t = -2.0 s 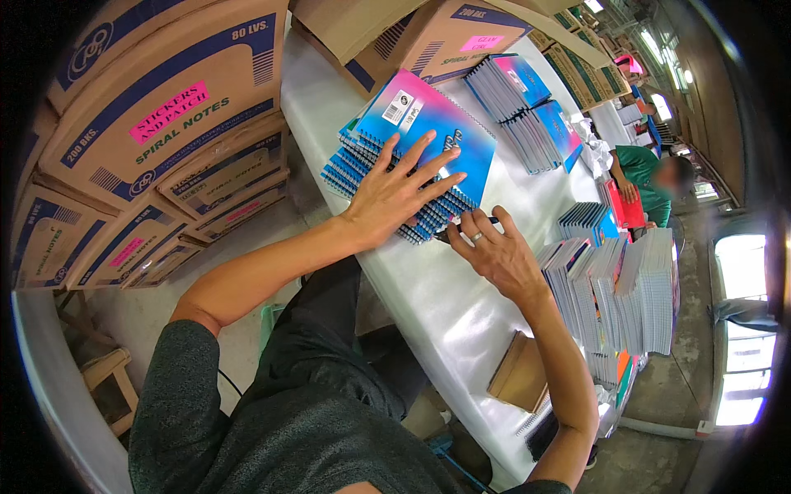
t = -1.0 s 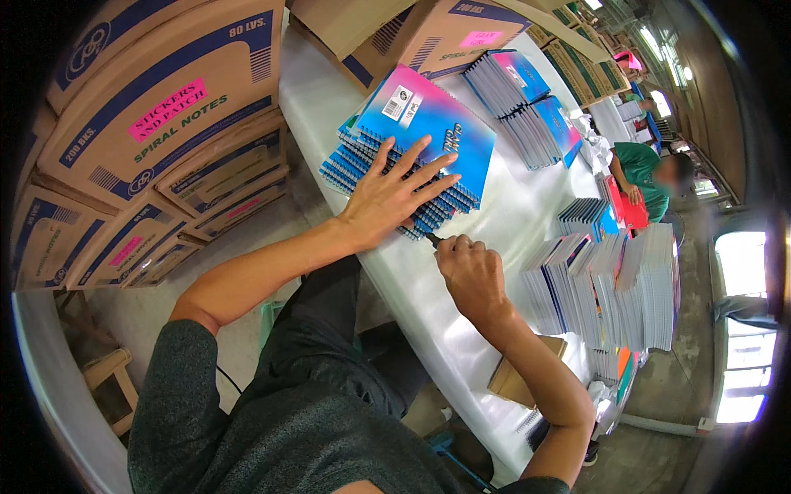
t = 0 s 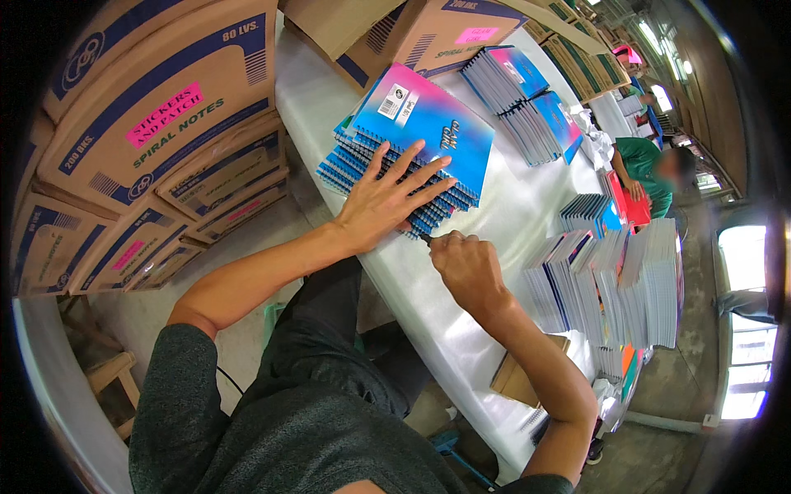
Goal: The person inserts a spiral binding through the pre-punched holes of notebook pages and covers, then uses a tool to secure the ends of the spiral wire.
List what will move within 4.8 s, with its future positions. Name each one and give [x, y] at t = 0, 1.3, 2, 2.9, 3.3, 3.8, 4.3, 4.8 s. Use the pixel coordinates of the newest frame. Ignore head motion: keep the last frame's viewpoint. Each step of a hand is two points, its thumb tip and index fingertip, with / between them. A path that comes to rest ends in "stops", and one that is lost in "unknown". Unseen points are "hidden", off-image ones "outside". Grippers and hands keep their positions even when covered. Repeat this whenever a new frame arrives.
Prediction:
stack of blue and pink spiral notebooks: [403, 162] [403, 162] [408, 180] [460, 181] [487, 183] [560, 193] stops
blue and pink Glam Girl notebook: [424, 127] [424, 127] [424, 152] [475, 156] [477, 155] [487, 164] [601, 223] [493, 162]
blue-handled pliers: [434, 245] [487, 296] stops
right hand: [450, 258]/[450, 254] [478, 258]/[493, 232] [488, 230]/[444, 211] [554, 228]/[524, 218] [523, 223]/[485, 215] [498, 192]/[492, 209] [556, 238]/[550, 224] [499, 194]/[487, 218]

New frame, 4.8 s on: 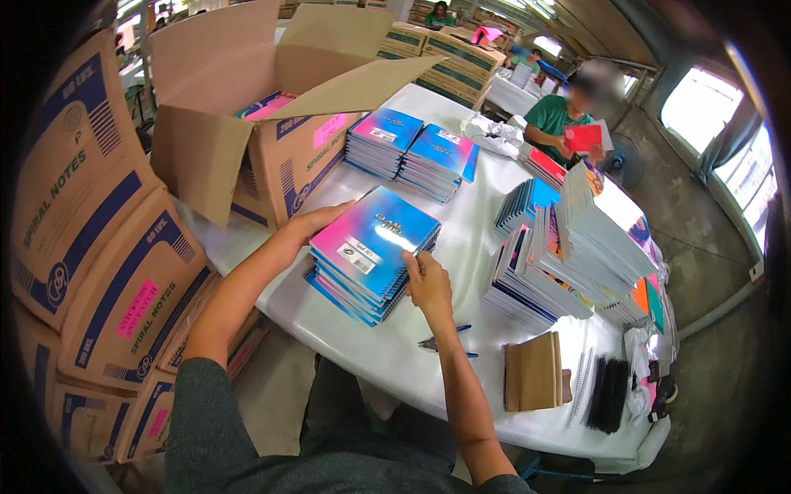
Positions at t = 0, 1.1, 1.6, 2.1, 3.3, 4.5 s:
stack of blue and pink spiral notebooks: [372, 262] [356, 198] [347, 189] [342, 189] [363, 190] [363, 190]
blue and pink Glam Girl notebook: [376, 236] [359, 179] [350, 169] [344, 164] stops
blue-handled pliers: [445, 343] [445, 343] [445, 343] [445, 343] [475, 400] [572, 351]
tan cardboard stand: [533, 373] [533, 373] [533, 373] [533, 373] [533, 373] [469, 359]
blue and pink Glam Girl notebook: [622, 212] [622, 212] [622, 212] [622, 212] [618, 206] [598, 166]
left hand: [352, 196]/[364, 213] [305, 184]/[320, 189] [289, 189]/[301, 201] [283, 182]/[293, 195] [591, 178]/[573, 175] [566, 141]/[566, 131]
right hand: [406, 253]/[412, 275] [416, 212]/[389, 211] [392, 205]/[370, 200] [376, 199]/[365, 194] [448, 396]/[466, 391] [480, 350]/[489, 310]

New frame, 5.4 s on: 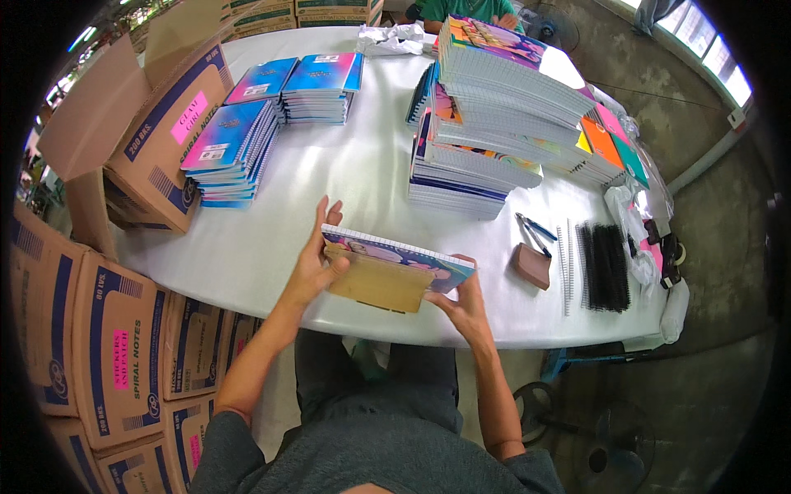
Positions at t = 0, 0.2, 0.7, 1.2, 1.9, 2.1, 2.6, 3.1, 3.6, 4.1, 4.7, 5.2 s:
brown rubber pad: [531, 266] [531, 266] [531, 266] [531, 266] [531, 266] [531, 266] [531, 266] [531, 259] [464, 248] [463, 248] [450, 250] [434, 242]
black spiral wire coil: [562, 269] [562, 269] [569, 247] [507, 266] [503, 276] [505, 278] [521, 280] [475, 280] [489, 270] [488, 269] [460, 267] [456, 263]
left hand: [352, 259]/[323, 198] [347, 265]/[307, 207] [388, 248]/[370, 176] [448, 269]/[457, 235] [443, 273]/[461, 237] [450, 277]/[467, 239] [452, 280]/[463, 243] [463, 293]/[477, 249] [441, 280]/[449, 195] [439, 279]/[449, 199] [427, 277]/[428, 191] [419, 271]/[424, 188]
right hand: [421, 292]/[438, 262] [419, 292]/[439, 252] [569, 230]/[571, 229] [471, 265]/[466, 251] [472, 278]/[478, 262] [471, 277]/[477, 264] [470, 277]/[471, 267] [509, 269]/[537, 261] [488, 255]/[465, 248] [479, 265]/[459, 252] [501, 254]/[464, 243] [464, 247]/[435, 241]

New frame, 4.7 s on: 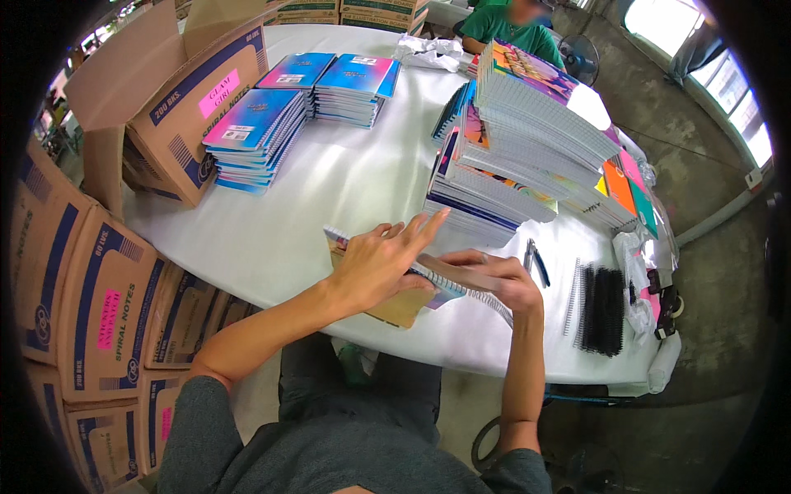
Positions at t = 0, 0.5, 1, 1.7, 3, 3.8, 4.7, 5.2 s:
blue-handled pliers: [534, 261] [534, 261] [534, 261] [534, 261] [534, 261] [533, 259] [425, 323] [502, 283]
brown rubber pad: [457, 272] [444, 262] [426, 247] [408, 247] [392, 224] [458, 272] stops
blue and pink Glam Girl notebook: [395, 268] [396, 268] [399, 267] [396, 267] [397, 263] [381, 207] [378, 240] [311, 213]
black spiral wire coil: [463, 290] [459, 285] [446, 272] [432, 271] [401, 255] [402, 202] [419, 262] [299, 192]
left hand: [429, 294]/[444, 210] [422, 287]/[441, 207] [407, 278]/[426, 198] [381, 268]/[390, 186] [366, 245]/[334, 187] [333, 228]/[354, 174] [408, 295]/[415, 251] [299, 233]/[293, 187]
right hand: [505, 283]/[471, 267] [470, 271]/[442, 260] [451, 260]/[426, 253] [433, 247]/[410, 243] [405, 230]/[393, 234] [516, 267]/[534, 248] [417, 335]/[420, 304] [499, 297]/[501, 278]

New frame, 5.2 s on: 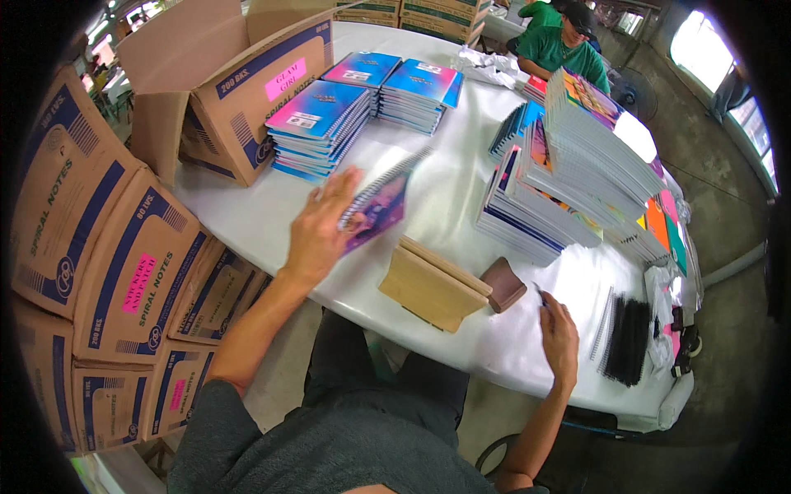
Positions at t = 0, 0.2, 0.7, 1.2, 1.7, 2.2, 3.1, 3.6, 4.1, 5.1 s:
blue-handled pliers: [544, 300] [565, 320] stops
blue and pink Glam Girl notebook: [377, 207] [319, 207] [314, 229] stops
black spiral wire coil: [381, 185] [354, 219] [355, 235] stops
blue and pink Glam Girl notebook: [602, 110] [602, 110] [602, 110] [604, 116] [549, 188] [501, 282] [447, 269] [447, 269] [441, 270] [440, 275]
black spiral wire coil: [601, 325] [601, 325] [601, 325] [601, 325] [601, 325] [601, 325] [601, 325] [582, 277] [548, 315] [528, 338]
left hand: [363, 225]/[365, 179] [329, 265]/[343, 223] [392, 234]/[410, 177] [526, 162]/[525, 150] [528, 146]/[529, 156] [457, 259]/[484, 249] [382, 252]/[355, 181] [492, 301]/[519, 235] [493, 306]/[511, 275] [492, 320]/[516, 291]
right hand: [539, 314]/[542, 296] [572, 306]/[577, 293] [606, 147]/[616, 130] [614, 152]/[619, 138] [559, 261]/[592, 230] [514, 306]/[519, 302] [579, 282]/[587, 276] [575, 280]/[575, 272] [520, 310]/[517, 300] [510, 313]/[514, 313]

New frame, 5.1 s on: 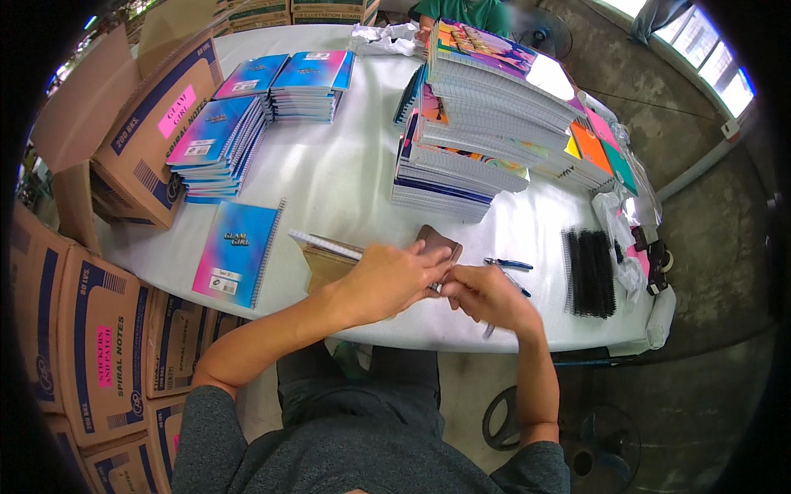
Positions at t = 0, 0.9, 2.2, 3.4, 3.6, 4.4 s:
brown rubber pad: [438, 245] [460, 251] [394, 240] [352, 214] [349, 216] [419, 236]
blue and pink Glam Girl notebook: [365, 262] [372, 258] [381, 260] [378, 249] [379, 247] [336, 242]
black spiral wire coil: [472, 305] [462, 279] [434, 265] [368, 244] [368, 239] [381, 267]
left hand: [430, 295]/[448, 258] [425, 280]/[443, 203] [379, 265]/[388, 188] [342, 241]/[300, 169] [342, 239]/[297, 169] [352, 300]/[378, 255]
right hand: [447, 282]/[452, 282] [461, 265]/[438, 248] [424, 242]/[397, 232] [382, 205]/[356, 208] [363, 212]/[352, 211] [504, 285]/[514, 259]

